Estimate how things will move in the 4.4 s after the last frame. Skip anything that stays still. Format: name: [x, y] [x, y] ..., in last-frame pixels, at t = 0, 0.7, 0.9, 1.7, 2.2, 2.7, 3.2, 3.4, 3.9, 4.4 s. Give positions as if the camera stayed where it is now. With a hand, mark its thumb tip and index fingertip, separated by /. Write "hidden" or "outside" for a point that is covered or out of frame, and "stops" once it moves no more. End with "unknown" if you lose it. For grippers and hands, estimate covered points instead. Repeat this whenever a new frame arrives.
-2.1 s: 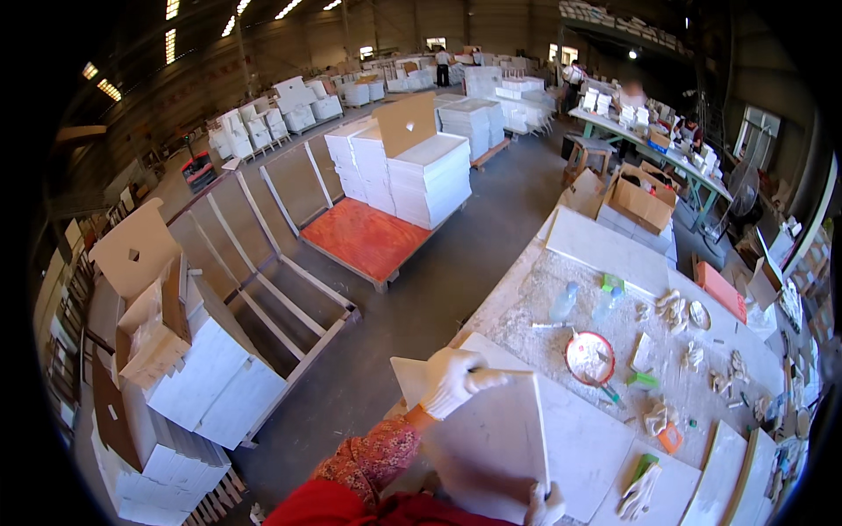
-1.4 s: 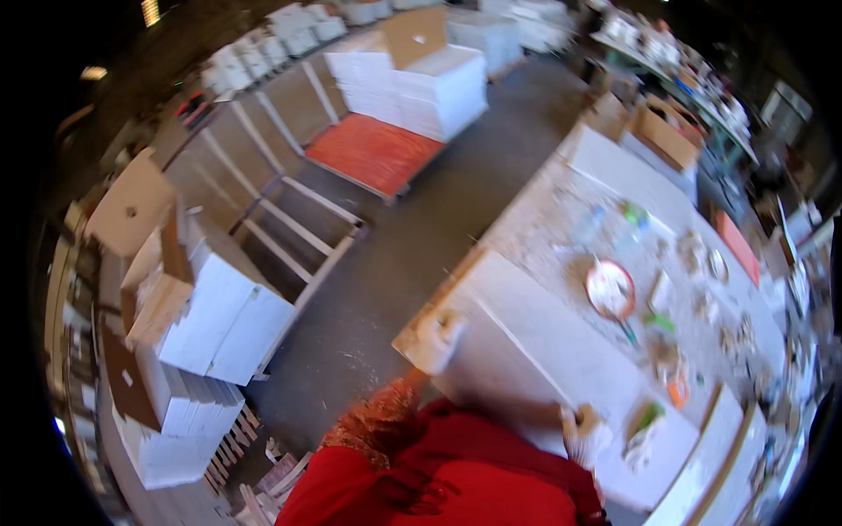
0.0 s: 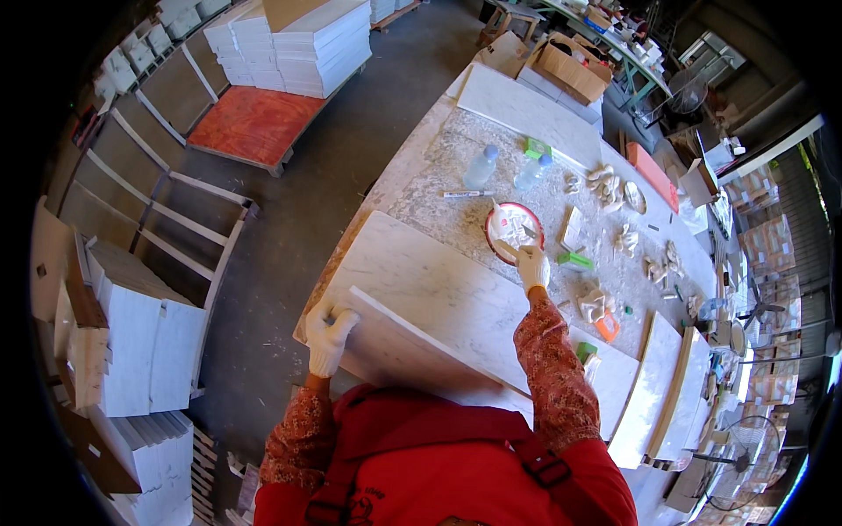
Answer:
white marble tile: [421, 352] [414, 355] [407, 359] [403, 361] [402, 362] [415, 358] [412, 355] [403, 355] [416, 350] [407, 359]
flat metal scraper blade: [508, 246] [478, 241] [416, 275] [375, 309] [372, 311] [512, 246] hidden hidden hidden hidden
left hand: [351, 314]/[349, 317] [357, 319]/[350, 319] [359, 323]/[354, 321] [365, 325]/[351, 331] [366, 324]/[348, 331] [360, 326]/[350, 330] [364, 322]/[358, 324] stops
right hand: [521, 250]/[519, 251] [503, 247]/[497, 247] [456, 269]/[448, 266] [420, 296]/[415, 290] [416, 295]/[410, 291] [528, 250]/[528, 247] [507, 226]/[517, 220] [494, 225]/[511, 221] [496, 215]/[506, 214] [441, 283]/[432, 265]

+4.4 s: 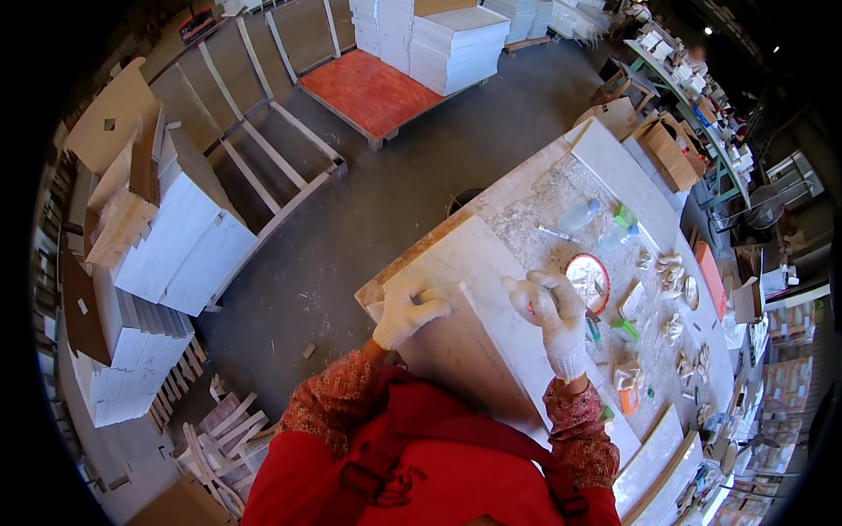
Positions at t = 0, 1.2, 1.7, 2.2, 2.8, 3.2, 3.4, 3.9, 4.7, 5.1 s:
white marble tile: [467, 355] [467, 359] [467, 355] [482, 351] [468, 337] [465, 343] [467, 355] [471, 371] [491, 361] [502, 371]
small white glue bottle with red label: [526, 297] [497, 304] [545, 264] [591, 277] stops
left hand: [448, 307]/[429, 308] [451, 311]/[437, 305] [445, 310]/[433, 307] [459, 301]/[441, 306] [462, 292]/[445, 286] [404, 340]/[393, 347] [427, 372]/[428, 392] [423, 354]/[427, 351] [584, 363]/[562, 340] [532, 326]/[520, 309]
right hand: [536, 296]/[533, 278] [513, 295]/[512, 281] [549, 269]/[543, 260] [592, 276]/[603, 279] [513, 342]/[519, 337] [532, 350]/[534, 348] [534, 369]/[534, 366] [535, 413]/[542, 399] [508, 417]/[512, 415] [459, 394]/[443, 389]

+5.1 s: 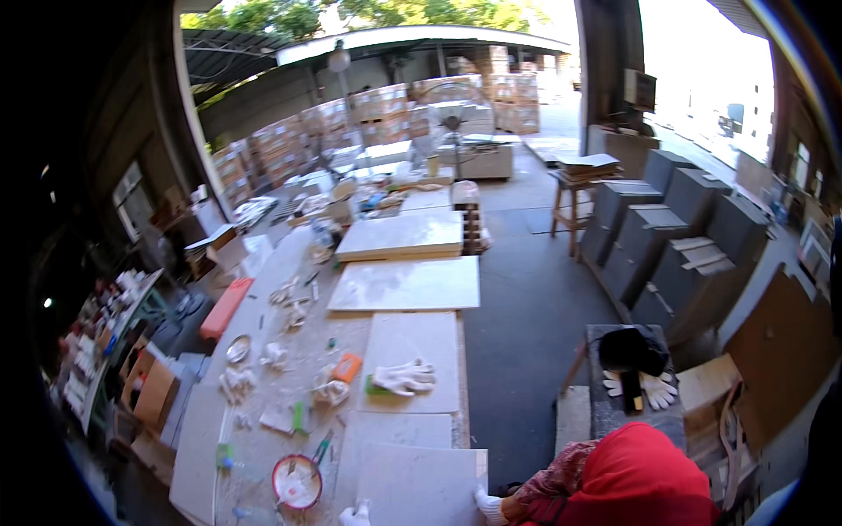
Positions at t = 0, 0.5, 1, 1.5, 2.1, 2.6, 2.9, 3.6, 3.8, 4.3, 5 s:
white marble tile: [418, 489] [421, 493] outside outside stops
flat metal scraper blade: [309, 469] [309, 469] [309, 469] [320, 465] [353, 506] [395, 488] [418, 477] [468, 447] stops
left hand: [364, 501]/[361, 514] [338, 511]/[320, 511] [398, 515]/[375, 516] [404, 513]/[381, 513] [386, 524]/[370, 518] [424, 461]/[427, 459] [403, 463]/[405, 461] [425, 473]/[404, 475] stops
right hand: [465, 497]/[475, 504] [472, 509]/[492, 515] [357, 461]/[369, 455] [314, 461]/[311, 446] [363, 499]/[355, 494] [439, 464]/[425, 451] [454, 456]/[430, 444] [481, 435]/[468, 438] [478, 435]/[467, 438] [482, 436]/[469, 440] [483, 441]/[470, 437]

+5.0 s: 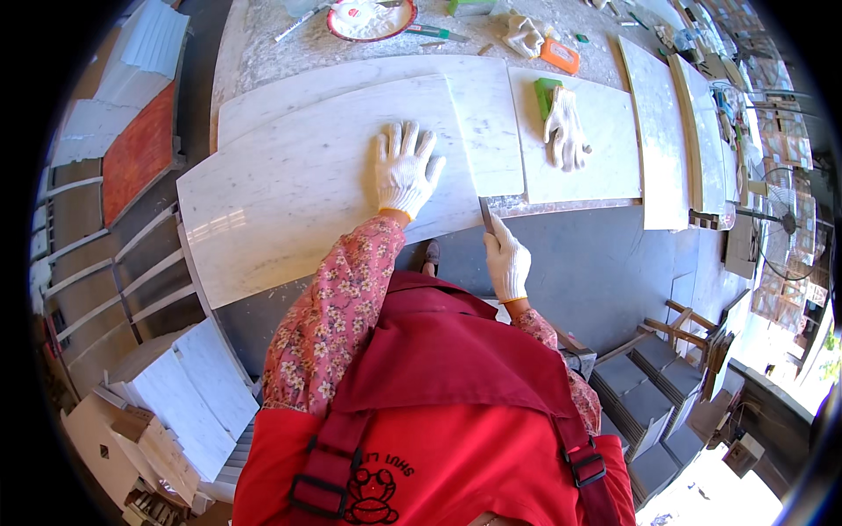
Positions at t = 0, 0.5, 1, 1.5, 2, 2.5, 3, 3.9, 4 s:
flat metal scraper blade: [485, 216] [484, 218] [480, 209] [484, 214] [485, 218] [479, 206] [509, 219] [476, 195] [479, 202]
right hand: [490, 234]/[494, 216] [490, 239]/[492, 223] [483, 231]/[483, 216] [488, 234]/[492, 217] [489, 239]/[490, 221] [479, 229]/[480, 213] [509, 237]/[509, 229] [480, 201]/[473, 187] [481, 209]/[474, 195]

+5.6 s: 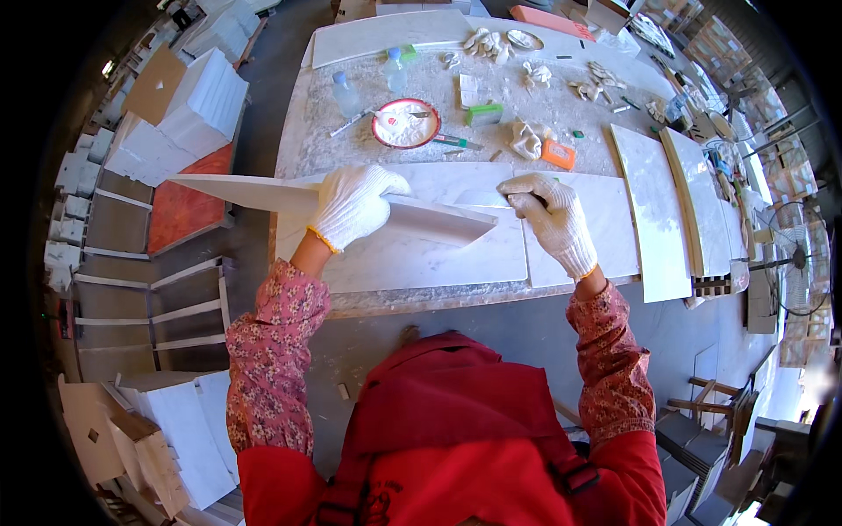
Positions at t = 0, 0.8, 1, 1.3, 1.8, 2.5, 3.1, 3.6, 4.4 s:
white marble tile: [362, 210] [361, 202] [360, 202] [357, 201] [361, 197] [357, 203] [351, 209] [341, 231] [354, 288]
flat metal scraper blade: [484, 200] [485, 199] [496, 202] [507, 257] [466, 199] [539, 213] [494, 232] [453, 153] [405, 139]
left hand: [377, 199]/[401, 194] [388, 192]/[397, 188] [387, 192]/[397, 189] [387, 196]/[398, 193] [382, 195]/[396, 188] [384, 196]/[399, 190] [385, 207]/[399, 200] [381, 241]/[400, 236] [412, 344]/[419, 329]
right hand: [515, 198]/[504, 192] [519, 202]/[511, 196] [528, 210]/[521, 204] [538, 257]/[529, 253] [500, 194]/[495, 190] [558, 226]/[555, 219] [523, 214]/[518, 215] [470, 154]/[466, 149] [551, 215]/[569, 191]

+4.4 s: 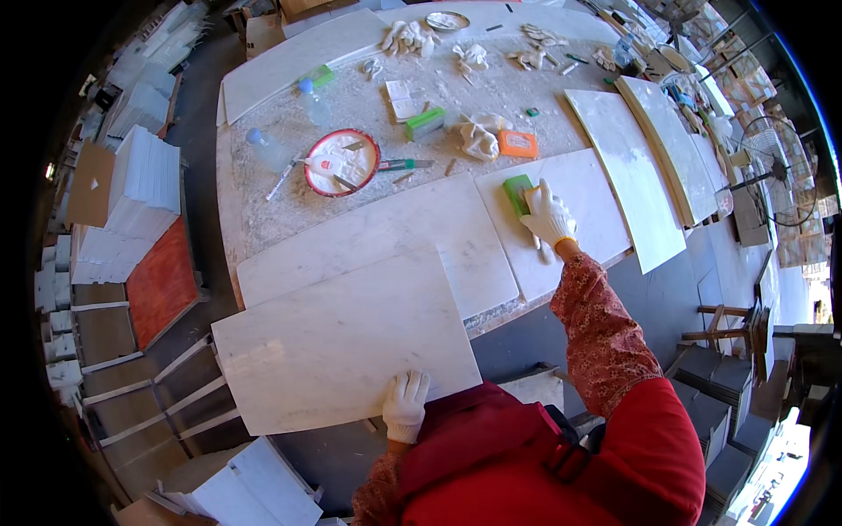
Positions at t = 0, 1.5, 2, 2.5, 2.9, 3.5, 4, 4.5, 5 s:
green sanding block: [518, 193] [483, 364] [474, 369] [477, 389] [479, 390] [463, 331] [458, 321] [523, 380] [487, 390]
left hand: [420, 393]/[422, 376] [419, 324]/[408, 298] [418, 313]/[412, 291] [421, 315]/[414, 292] [424, 314]/[415, 294] [422, 314]/[415, 290] [416, 311]/[413, 290] [418, 317]/[413, 291] [420, 322]/[416, 288]
right hand: [525, 214]/[538, 182] [490, 355]/[493, 334] [474, 370]/[481, 348] [477, 382]/[480, 362] [480, 376]/[483, 358] [466, 334]/[474, 313] [457, 322]/[467, 300] [534, 367]/[540, 359] [501, 381]/[512, 381]

